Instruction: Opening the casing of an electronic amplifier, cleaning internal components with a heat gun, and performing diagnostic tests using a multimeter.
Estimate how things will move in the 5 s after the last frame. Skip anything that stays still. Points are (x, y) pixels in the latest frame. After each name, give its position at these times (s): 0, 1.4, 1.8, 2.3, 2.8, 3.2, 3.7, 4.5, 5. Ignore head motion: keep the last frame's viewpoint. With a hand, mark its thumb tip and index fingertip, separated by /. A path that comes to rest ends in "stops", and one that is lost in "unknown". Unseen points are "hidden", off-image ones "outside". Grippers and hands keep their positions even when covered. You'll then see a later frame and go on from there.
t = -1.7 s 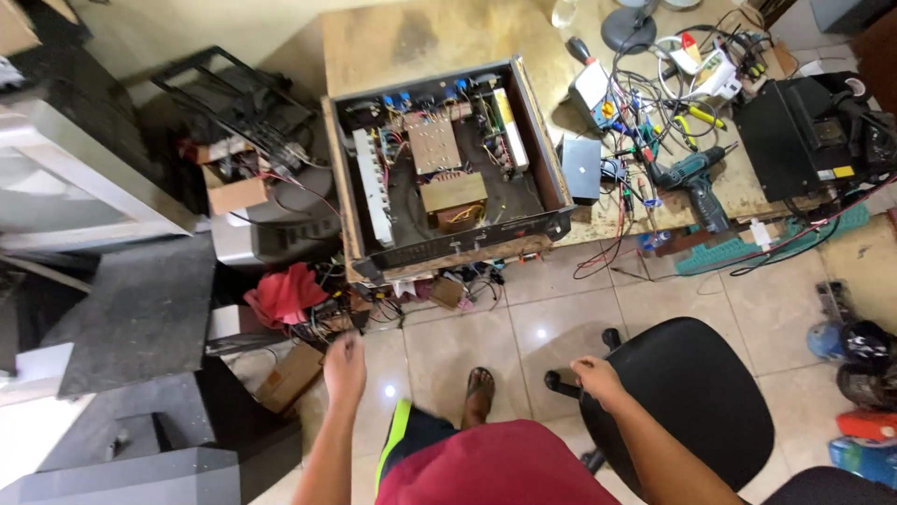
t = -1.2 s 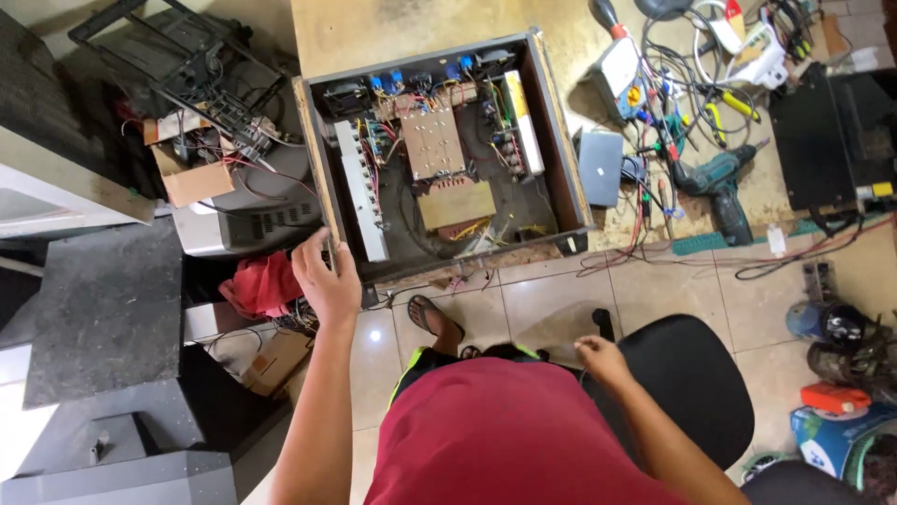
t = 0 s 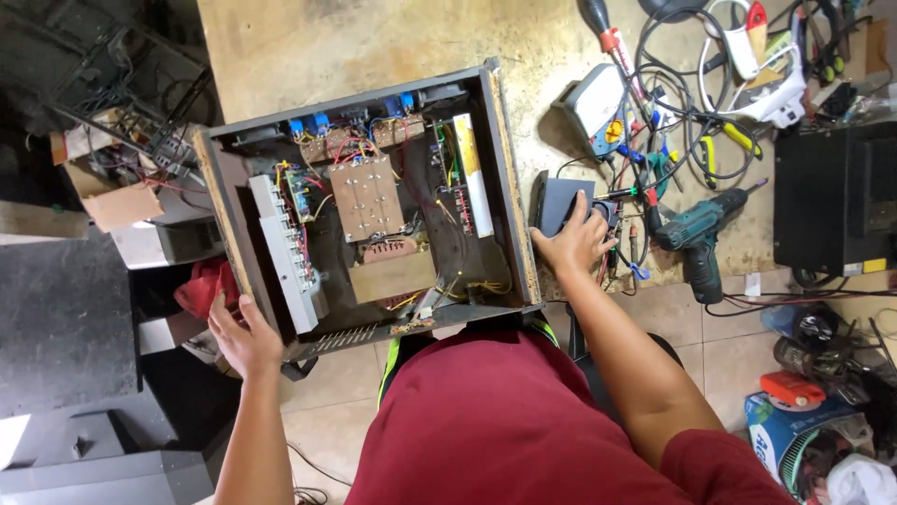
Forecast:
open amplifier chassis: (371, 217) (373, 212) (374, 215) (388, 217) (390, 222) (388, 216) stops
small black metal box: (565, 206) (590, 199) stops
left hand: (245, 300)/(225, 296) (237, 290)/(233, 294) (217, 240)/(232, 256) (222, 242)/(244, 268) (224, 244)/(248, 269) (222, 241)/(248, 256) (218, 240)/(247, 265) stops
right hand: (535, 232)/(583, 195) (510, 206)/(523, 186) (509, 207)/(524, 189) (516, 212)/(532, 193) (517, 210)/(531, 191) stops

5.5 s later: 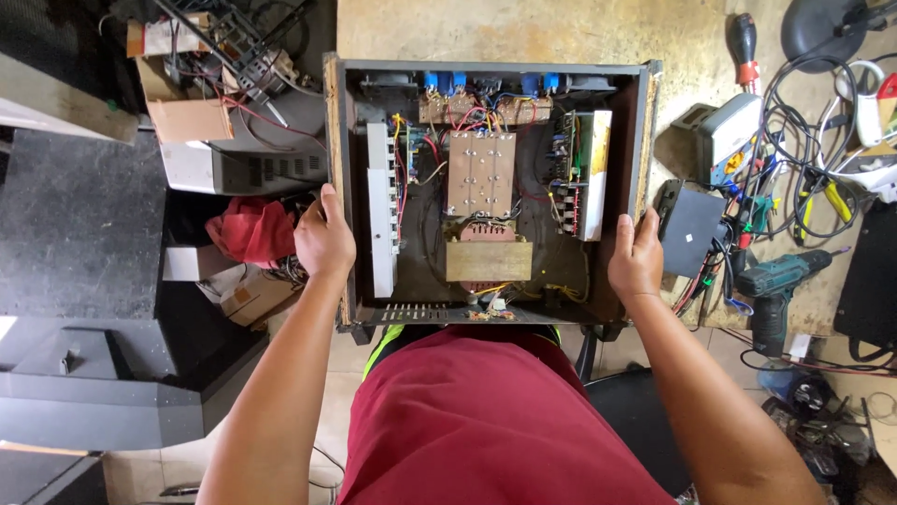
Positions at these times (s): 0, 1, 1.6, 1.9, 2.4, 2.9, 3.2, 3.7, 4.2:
open amplifier chassis: (485, 194) (483, 189) (479, 191) (474, 187) (468, 186) (468, 189) (465, 194) (469, 184) (469, 184)
small black metal box: (690, 230) (690, 230) (690, 230) (690, 230) (690, 230) (690, 230) (690, 230) (686, 235) (802, 289)
left hand: (325, 190)/(338, 214) (368, 200)/(319, 194) (362, 199)/(327, 200) (410, 208)/(406, 203) (484, 226)/(480, 217) (356, 268)/(332, 247) (362, 289)/(334, 276) (629, 279)/(634, 248) (855, 332)/(752, 263)
right hand: (628, 218)/(647, 205) (628, 218)/(645, 204) (627, 218)/(643, 205) (624, 217)/(644, 204) (622, 217)/(640, 202) (621, 219)/(639, 205) (650, 228)/(651, 208) (646, 268)/(706, 251) (771, 383)/(856, 308)

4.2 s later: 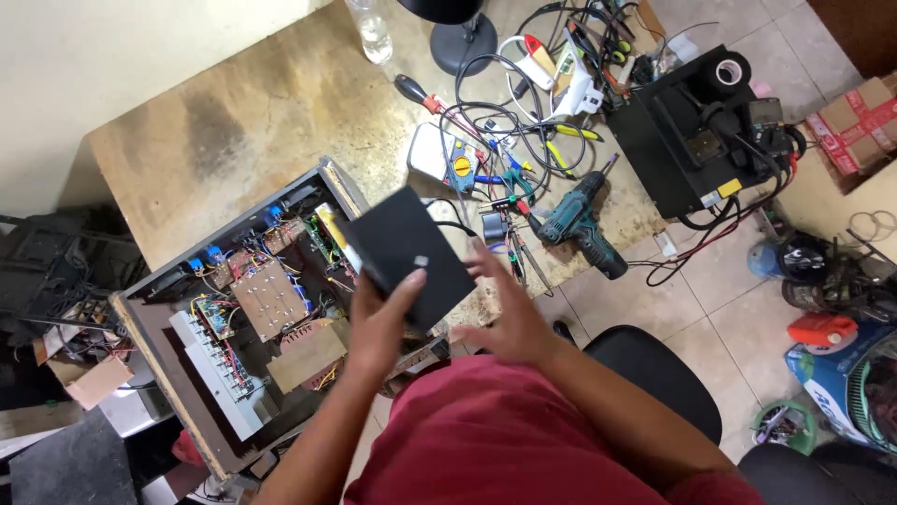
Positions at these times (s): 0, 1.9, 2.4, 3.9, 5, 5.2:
small black metal box: (411, 260) (12, 200) (197, 153) (213, 171) stops
analog multimeter with yellow dial: (444, 157) (444, 157) (444, 157) (443, 154) (398, 155) (398, 150)
teal cordless drill: (576, 219) (576, 219) (576, 219) outside outside outside
white head magnifier: (561, 84) (561, 84) (561, 84) (561, 84) (604, 59) (694, 21)
left hand: (428, 274)/(395, 257) (10, 200)/(48, 218) (190, 140)/(208, 151) (406, 133)/(416, 158) (361, 139)/(368, 160) (366, 150)/(371, 169)

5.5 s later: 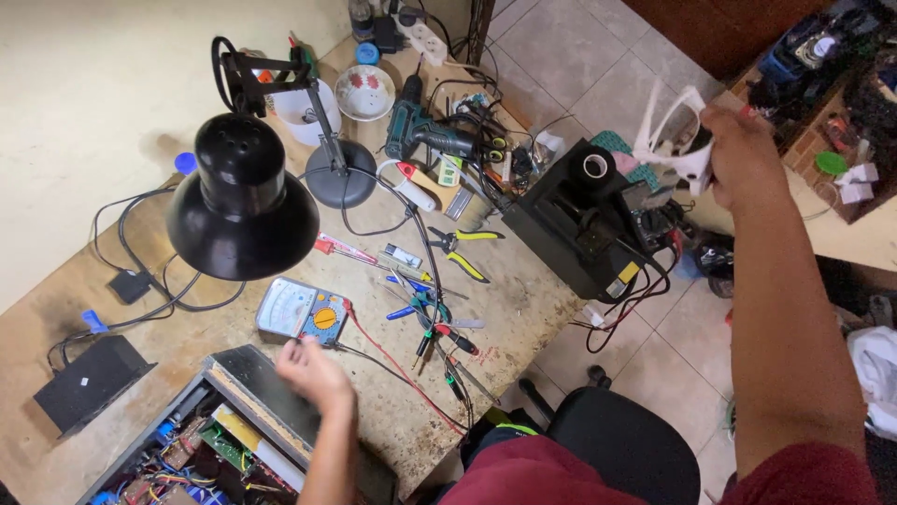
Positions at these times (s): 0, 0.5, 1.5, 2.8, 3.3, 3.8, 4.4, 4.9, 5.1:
white head magnifier: (676, 137) (521, 322) (504, 503) (279, 117) (351, 221) (365, 215) (409, 218) (415, 227) (412, 230)
left hand: (314, 345)/(307, 350) (518, 352)/(505, 308) (500, 477)/(469, 447) (172, 100)/(175, 97) (72, 269)/(59, 210) outside (398, 360)/(380, 345) (421, 356)/(408, 343) (421, 353)/(409, 340)
right hand: (705, 111)/(694, 119) (537, 284)/(525, 264) (516, 493)/(491, 442) (326, 158)/(303, 79) (360, 232)/(362, 189) (376, 217)/(379, 201) (419, 246)/(423, 243) (423, 253)/(421, 239) (420, 253)/(418, 250)

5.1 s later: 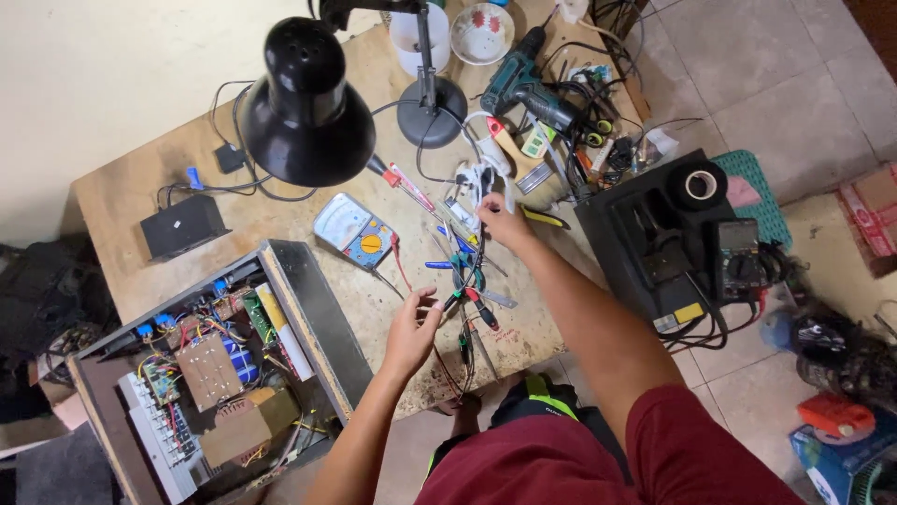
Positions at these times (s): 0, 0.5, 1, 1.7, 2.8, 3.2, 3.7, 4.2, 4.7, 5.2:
white head magnifier: (479, 185) (484, 281) (483, 362) (483, 367) (410, 357) (402, 340) (423, 333) (451, 344) (728, 292) (738, 241)
black digital multimeter: (739, 257) (739, 257) (739, 257) (739, 257) (749, 256) (804, 277) (582, 311) (599, 312) (599, 312) (576, 279)
left hand: (440, 303)/(435, 288) (434, 287)/(422, 240) (484, 387)/(483, 332) (440, 306)/(480, 306) (391, 355)/(424, 311) (396, 342)/(413, 306) (422, 337)/(424, 310) (455, 343)/(452, 315) (636, 331)/(616, 275) (573, 335)/(593, 299)
right hand: (479, 211)/(479, 207) (490, 319)/(496, 304) (485, 407)/(503, 325) (466, 429)/(490, 335) (716, 273)/(765, 248) (771, 290)/(798, 278) (566, 331)/(595, 297) (538, 332)/(551, 294) (703, 339)/(715, 319) (737, 259)/(750, 252)

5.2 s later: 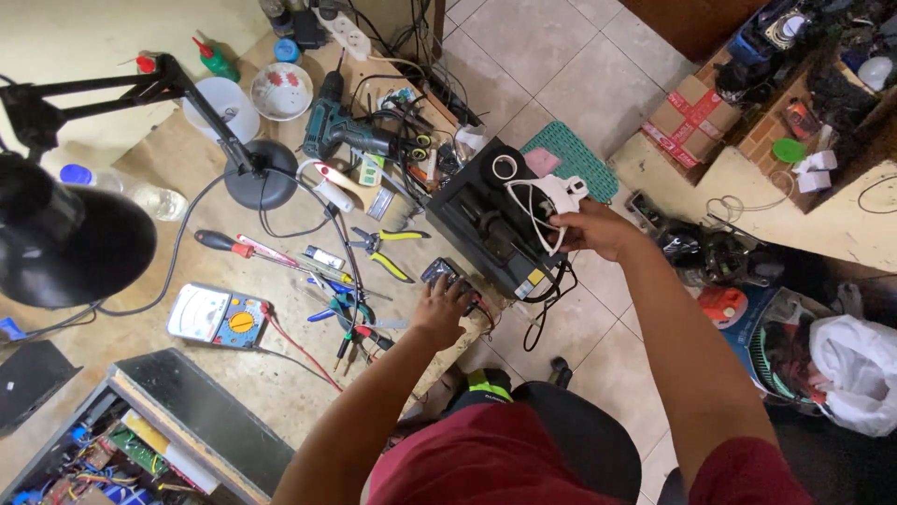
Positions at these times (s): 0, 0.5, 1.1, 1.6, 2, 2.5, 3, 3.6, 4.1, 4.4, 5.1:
white head magnifier: (549, 206) (549, 205) (548, 201) (547, 194) (559, 200) (560, 201) (575, 205) (505, 191) stops
black digital multimeter: (447, 283) (430, 300) (440, 320) (440, 320) (440, 320) (440, 320) (440, 320) (440, 320) (440, 320) (409, 326) (433, 316)
black soldering iron stand with iron: (491, 231) (491, 231) (491, 231) (486, 232) (482, 230) (455, 274) stops
left hand: (464, 334)/(469, 295) (434, 334)/(448, 303) (444, 267)/(438, 235) (489, 246)/(444, 199) (483, 246)/(443, 203) (452, 294)/(415, 251) (458, 295)/(429, 258) (440, 309)/(406, 268) (402, 399)/(390, 379) (368, 438)/(356, 419) (349, 477)/(338, 456)
right hand: (551, 221)/(565, 211) (558, 227)/(571, 218) (559, 228)/(574, 206) (568, 204)/(571, 211) (575, 207)/(580, 204) (573, 209)/(571, 210) (587, 217)/(584, 210) (521, 203)/(539, 180) (525, 200)/(545, 174) (436, 325)/(432, 291) (440, 341)/(433, 304)

